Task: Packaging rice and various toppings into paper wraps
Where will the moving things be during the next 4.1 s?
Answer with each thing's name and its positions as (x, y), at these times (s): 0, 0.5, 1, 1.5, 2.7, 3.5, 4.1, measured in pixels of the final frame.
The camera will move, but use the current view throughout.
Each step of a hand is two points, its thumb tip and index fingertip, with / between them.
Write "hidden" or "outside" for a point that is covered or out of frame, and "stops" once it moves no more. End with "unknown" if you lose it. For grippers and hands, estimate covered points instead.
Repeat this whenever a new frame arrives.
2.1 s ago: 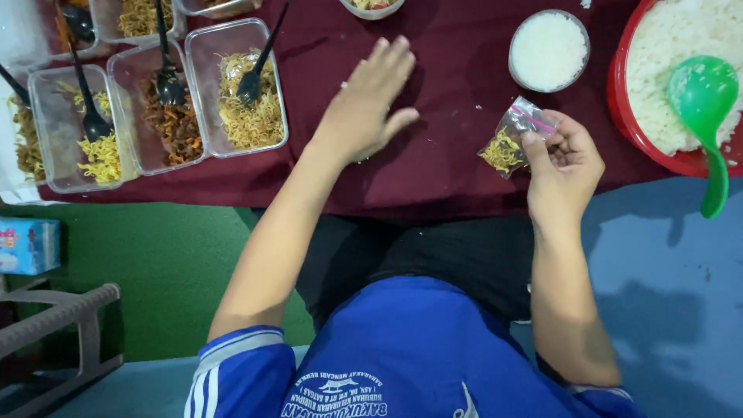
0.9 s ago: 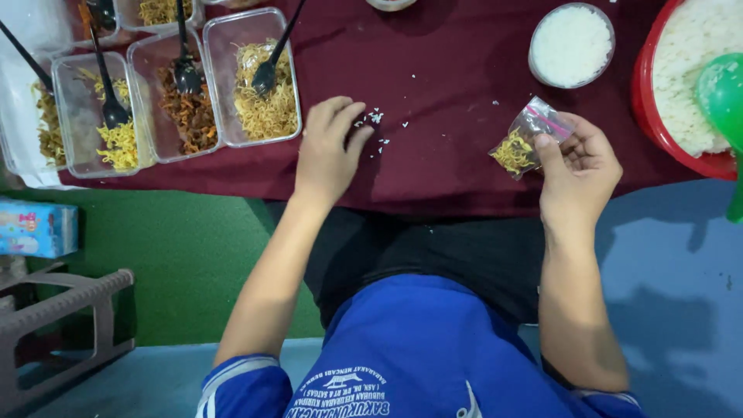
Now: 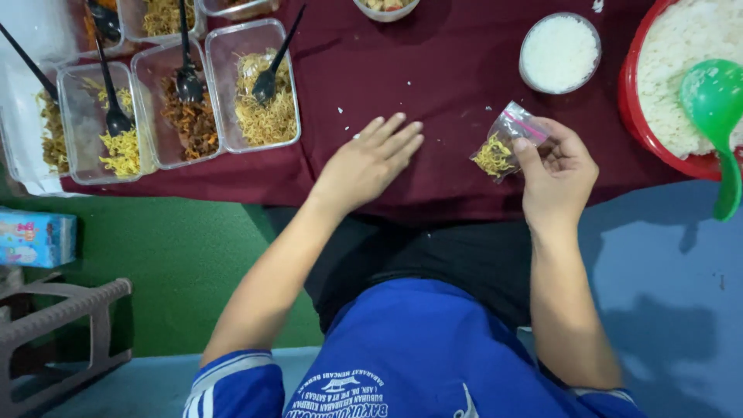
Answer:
small zip bag of yellow shredded topping: (506, 143) (509, 146) (511, 145) (510, 145) (512, 145) (535, 162) (635, 211)
left hand: (408, 161)/(422, 138) (395, 150)/(397, 141) (352, 131)/(357, 125) (350, 116)/(358, 104) (346, 141)/(346, 140) (438, 138)/(442, 134) (666, 98)/(659, 108)
right hand: (516, 141)/(534, 118) (516, 142)/(534, 119) (518, 142)/(537, 119) (518, 141)/(537, 119) (519, 142)/(538, 122) (542, 162)/(564, 142) (654, 220)/(675, 206)

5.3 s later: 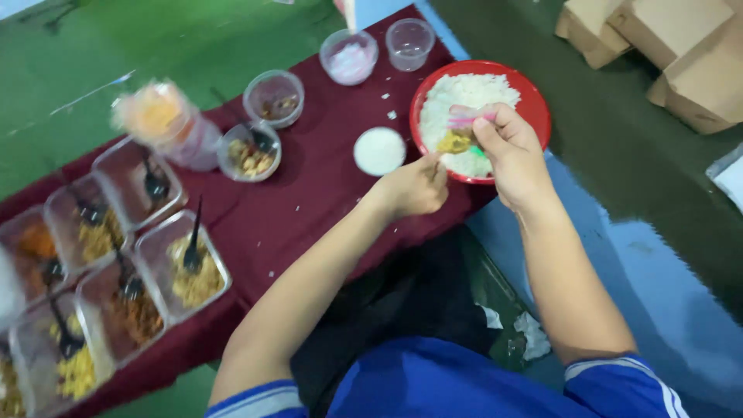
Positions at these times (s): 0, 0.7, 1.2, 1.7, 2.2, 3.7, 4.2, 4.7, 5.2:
small zip bag of yellow shredded topping: (459, 131) (442, 118) (338, 151) (329, 123) (512, 137) outside outside outside outside
small zip bag of brown topping: hidden hidden (351, 152) (343, 130) (537, 142) outside outside outside outside
clear plastic rice-molding cup: (380, 152) (380, 152) (380, 152) (387, 164) (686, 179) outside stops
left hand: (437, 186)/(443, 187) (428, 115)/(421, 86) (333, 143)/(335, 149) (326, 113)/(325, 119) (510, 117)/(503, 130) outside outside outside outside
right hand: (475, 117)/(467, 119) (448, 106)/(459, 99) (356, 181)/(402, 119) (365, 172)/(406, 113) (669, 167)/outside outside outside outside outside

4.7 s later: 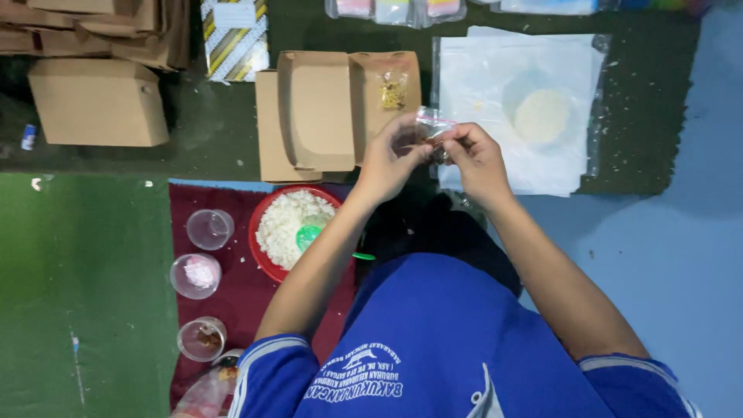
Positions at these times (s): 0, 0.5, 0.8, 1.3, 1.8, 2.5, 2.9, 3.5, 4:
small zip bag of brown topping: (434, 135) (370, 76) (375, 83) (375, 90) stops
clear plastic rice-molding cup: (541, 115) (541, 115) (541, 115) (543, 116) (594, 110) (560, 105) (539, 115) stops
left hand: (436, 149)/(423, 114) (374, 98)/(371, 74) (384, 116)/(389, 99) (482, 196)/(485, 168) (478, 199)/(486, 170) (463, 199)/(482, 172) (467, 187)/(484, 171) (494, 179)/(492, 151) (503, 157)/(483, 104)
right hand: (446, 141)/(446, 137) (450, 148)/(453, 138) (536, 151)/(557, 142) (514, 147)/(576, 90) (558, 135)/(627, 93) (525, 118)/(571, 78) (503, 139)/(561, 86) (504, 142)/(534, 101) (501, 144)/(522, 103)

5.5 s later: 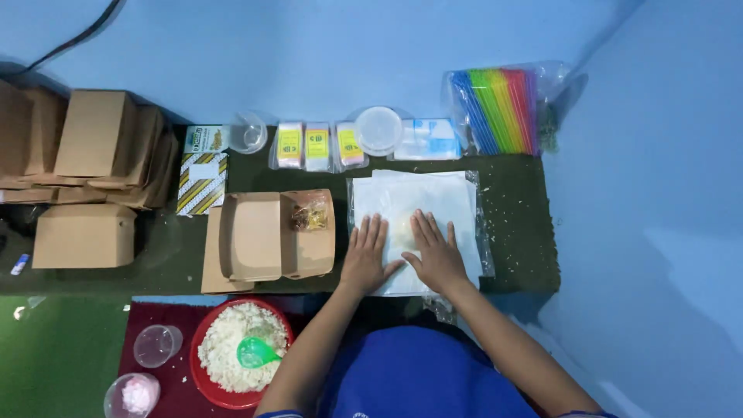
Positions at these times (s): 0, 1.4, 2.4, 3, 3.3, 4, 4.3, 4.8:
clear plastic rice-molding cup: (405, 228) (405, 228) (403, 230) (403, 230) (404, 228) (412, 227) (419, 224) (420, 224)
left hand: (405, 265)/(385, 222) (403, 265)/(384, 223) (389, 293)/(374, 254) (394, 294)/(375, 254) (395, 293)/(375, 254) (413, 254)/(401, 207) (419, 251)/(422, 204) (421, 250)/(423, 199)
right hand: (401, 254)/(412, 220) (400, 255)/(407, 223) (403, 255)/(403, 210) (404, 247)/(405, 213) (405, 247)/(405, 211) (414, 253)/(433, 215) (421, 249)/(447, 214) (409, 257)/(418, 219)

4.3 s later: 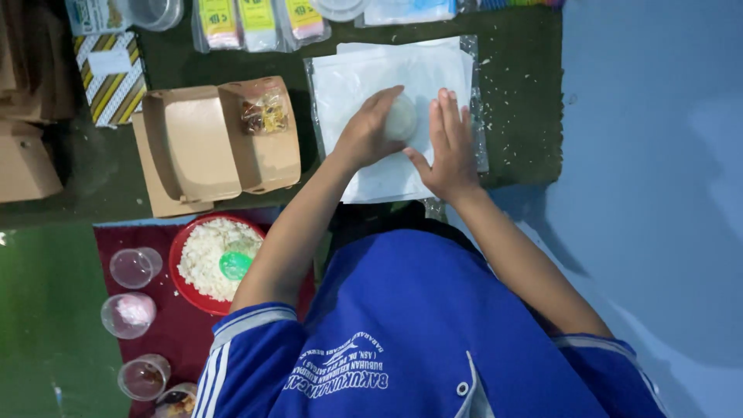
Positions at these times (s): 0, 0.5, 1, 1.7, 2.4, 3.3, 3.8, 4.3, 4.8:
clear plastic rice-molding cup: (398, 117) (398, 119) (393, 124) (453, 152) (512, 112) stops
white wrapping paper sheet: (395, 124) (395, 124) (395, 124) (395, 124) (395, 124) (392, 115) (391, 116) (391, 104) (392, 104)
left hand: (400, 149)/(401, 89) (402, 148)/(401, 83) (403, 149)/(396, 84) (426, 151)/(427, 138) (375, 192)/(374, 189) (360, 131)/(365, 124) (383, 192)/(391, 183) (394, 149)/(400, 127) (369, 84)/(376, 70)
right hand: (402, 150)/(432, 101) (388, 159)/(398, 111) (383, 157)/(392, 109) (465, 140)/(469, 138) (488, 152)/(500, 157) (433, 122)/(426, 117) (421, 120)/(422, 120) (423, 94)/(423, 77) (400, 160)/(393, 126)

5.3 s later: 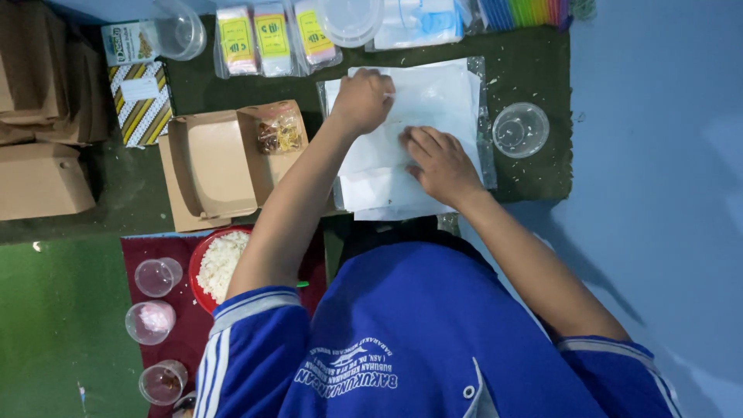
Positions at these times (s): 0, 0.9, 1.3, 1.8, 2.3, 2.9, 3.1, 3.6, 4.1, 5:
white wrapping paper sheet: (403, 118) (404, 136) (397, 135) (397, 131) (396, 137) (405, 136) (414, 135) (414, 135) (428, 134) (429, 134)
left hand: (389, 97)/(388, 95) (398, 142)/(395, 144) (387, 149)/(382, 152) (375, 136)/(363, 125) (368, 143)/(348, 133) (398, 138)/(381, 125) (406, 127)/(389, 121) (402, 140)/(405, 126) (409, 150)/(406, 126) (408, 150)/(405, 125)
right hand: (406, 171)/(408, 144) (415, 129)/(414, 135) (396, 165)/(395, 135) (399, 165)/(395, 139) (398, 166)/(395, 141) (402, 163)/(398, 140) (410, 164)/(410, 146) (414, 122)/(417, 110) (444, 109)/(447, 108) (449, 130)/(458, 129)

